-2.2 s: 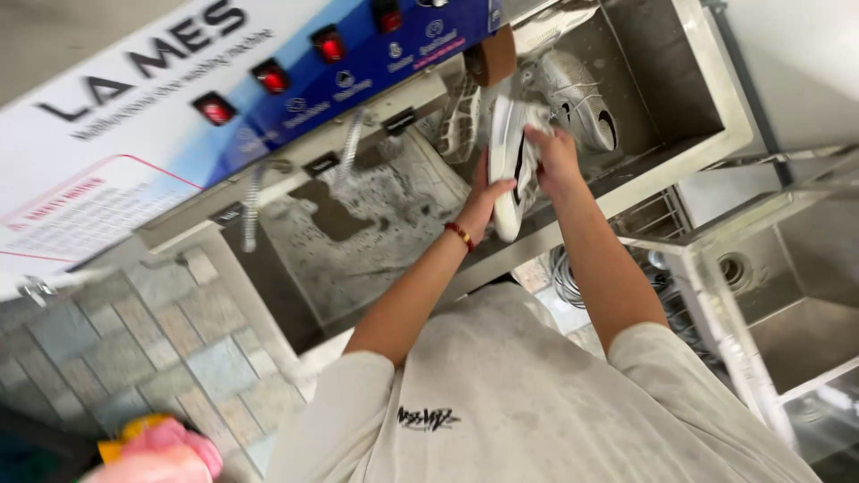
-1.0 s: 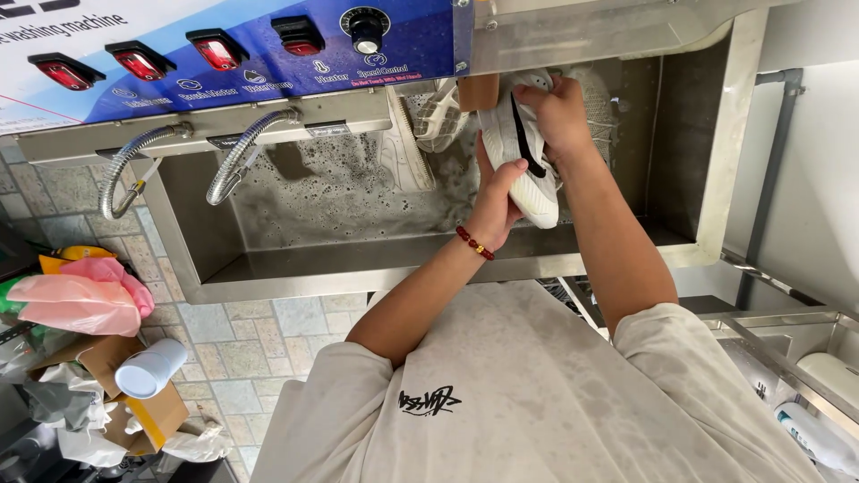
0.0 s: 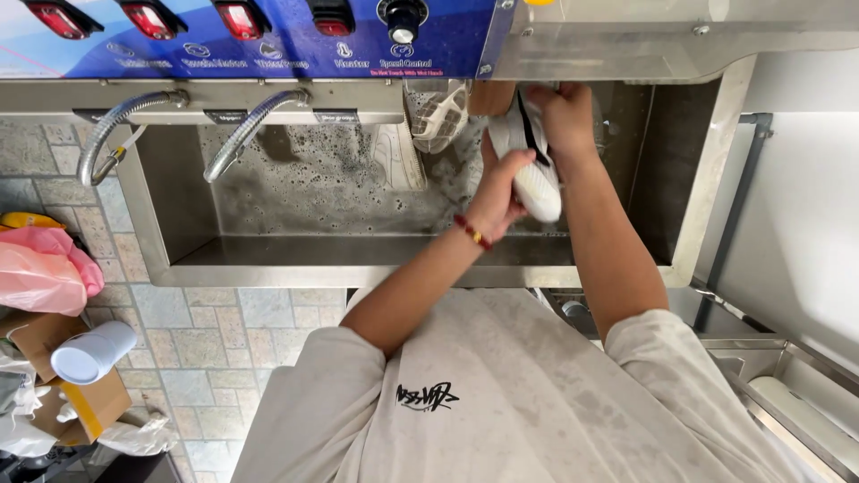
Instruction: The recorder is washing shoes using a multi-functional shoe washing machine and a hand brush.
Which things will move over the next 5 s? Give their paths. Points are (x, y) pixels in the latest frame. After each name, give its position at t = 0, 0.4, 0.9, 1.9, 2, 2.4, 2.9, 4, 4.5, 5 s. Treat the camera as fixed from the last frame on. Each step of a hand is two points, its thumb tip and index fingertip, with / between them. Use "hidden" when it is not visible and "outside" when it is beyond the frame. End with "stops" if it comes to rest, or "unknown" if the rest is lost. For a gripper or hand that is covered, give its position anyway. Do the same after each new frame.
white sneaker with black swoosh: (525, 152) (530, 150) (535, 158) (536, 146) (536, 149) (548, 189) (495, 214) (236, 196) (165, 142) (159, 136)
left hand: (530, 157)/(494, 126) (534, 154)/(492, 123) (538, 178)/(493, 137) (539, 165)/(509, 110) (539, 174)/(509, 117) (522, 200)/(505, 145) (474, 203)/(472, 166) (202, 170)/(220, 133) (152, 103)/(155, 89) (136, 96)/(144, 83)
right hand: (530, 94)/(528, 79) (539, 87)/(534, 75) (536, 96)/(533, 84) (558, 82)/(557, 73) (560, 89)/(558, 81) (570, 181)/(567, 168) (512, 234)/(509, 214) (245, 164)/(251, 146) (182, 88)/(175, 80) (183, 83)/(180, 71)

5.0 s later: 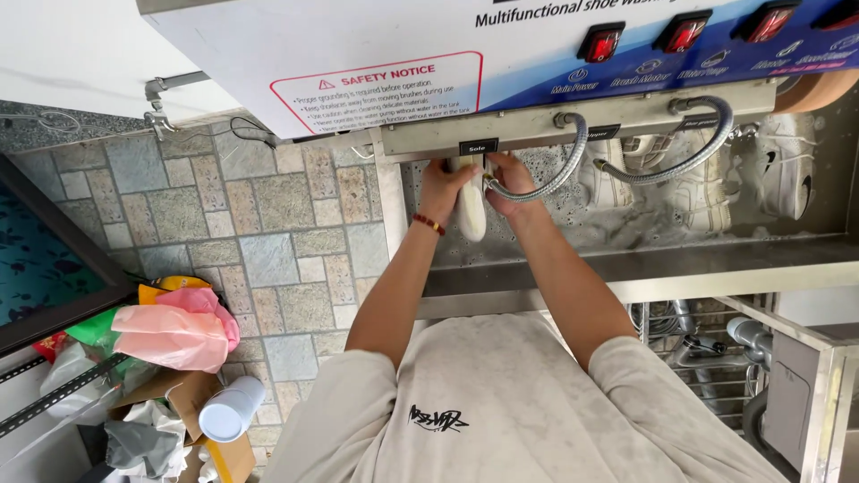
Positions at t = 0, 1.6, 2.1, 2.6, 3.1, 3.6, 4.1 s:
white sneaker with black swoosh: (471, 196) (527, 220) (541, 210) (510, 205) (514, 230) (528, 206) (495, 212)
yellow hand brush: hidden hidden hidden outside (568, 203) (579, 212) (550, 211)
left hand: (474, 167)/(465, 155) (494, 173)/(480, 141) (511, 200)/(487, 182) (482, 211)/(456, 193) (500, 250)/(466, 213) (528, 237)/(508, 236) (512, 230)/(502, 233)
right hand: (488, 151)/(481, 141) (538, 208)/(530, 195) unknown

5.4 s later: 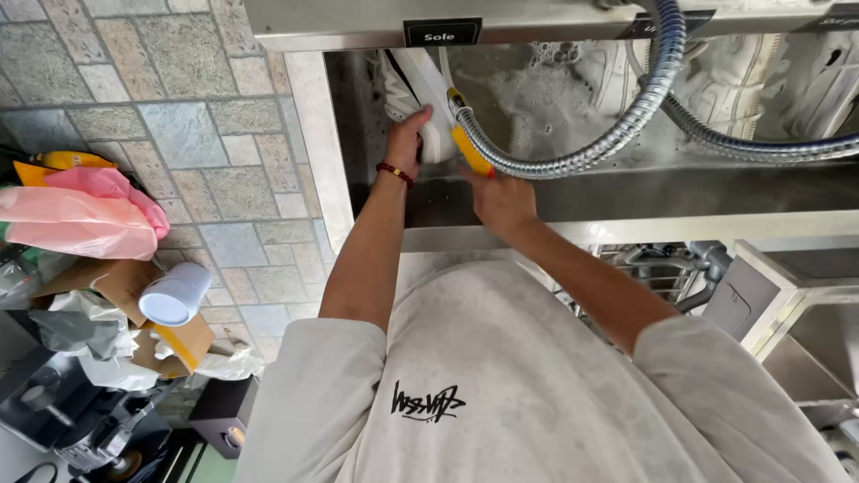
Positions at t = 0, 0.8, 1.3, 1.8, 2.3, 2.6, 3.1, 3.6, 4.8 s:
white sneaker with black swoosh: (419, 101) (412, 75) (411, 96) (409, 87) (404, 97) (400, 92) (398, 88) (404, 93) (491, 107)
yellow hand brush: (472, 152) (465, 70) (441, 82) (436, 65) (451, 117) (444, 112) (416, 80) (424, 85) (532, 174)
left hand: (428, 107)/(430, 102) (434, 98)/(419, 95) (430, 99)/(419, 93) (433, 103)/(416, 103) (421, 104)/(411, 98) (420, 107)/(413, 105) (420, 105)/(415, 99) (418, 107)/(419, 98) (494, 155)/(481, 143)
right hand: (474, 178)/(463, 158) (467, 86)/(478, 54) (448, 108)/(455, 73) (444, 97)/(450, 61) (450, 129)/(451, 96) (444, 133)/(445, 97) (424, 112)/(419, 74) (432, 113)/(429, 79) (538, 190)/(553, 160)

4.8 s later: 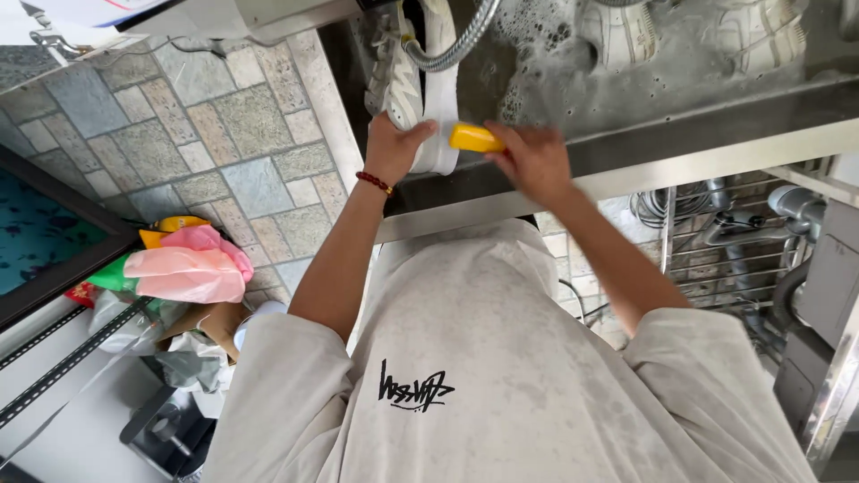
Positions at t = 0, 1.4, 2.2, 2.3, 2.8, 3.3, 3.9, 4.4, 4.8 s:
white sneaker with black swoosh: (420, 83) (454, 109) (413, 174) (411, 165) (413, 168) (417, 168) (418, 167) (425, 164) (420, 135)
yellow hand brush: (476, 138) (466, 142) (432, 182) (425, 176) (442, 172) (438, 168) (443, 180) (509, 126) (552, 114)
left hand: (432, 126)/(423, 120) (455, 129)/(446, 119) (413, 163)/(396, 176) (413, 163)/(397, 176) (410, 163)/(399, 175) (418, 166)/(402, 175) (419, 165)/(407, 171) (421, 167)/(410, 172) (411, 172)/(407, 168)
right hand: (488, 153)/(493, 120) (472, 152)/(464, 127) (437, 183)/(429, 160) (437, 181)/(429, 158) (437, 178)/(444, 155) (439, 170)/(460, 149) (439, 175)/(463, 154) (505, 127)/(547, 124) (476, 132)/(494, 116)

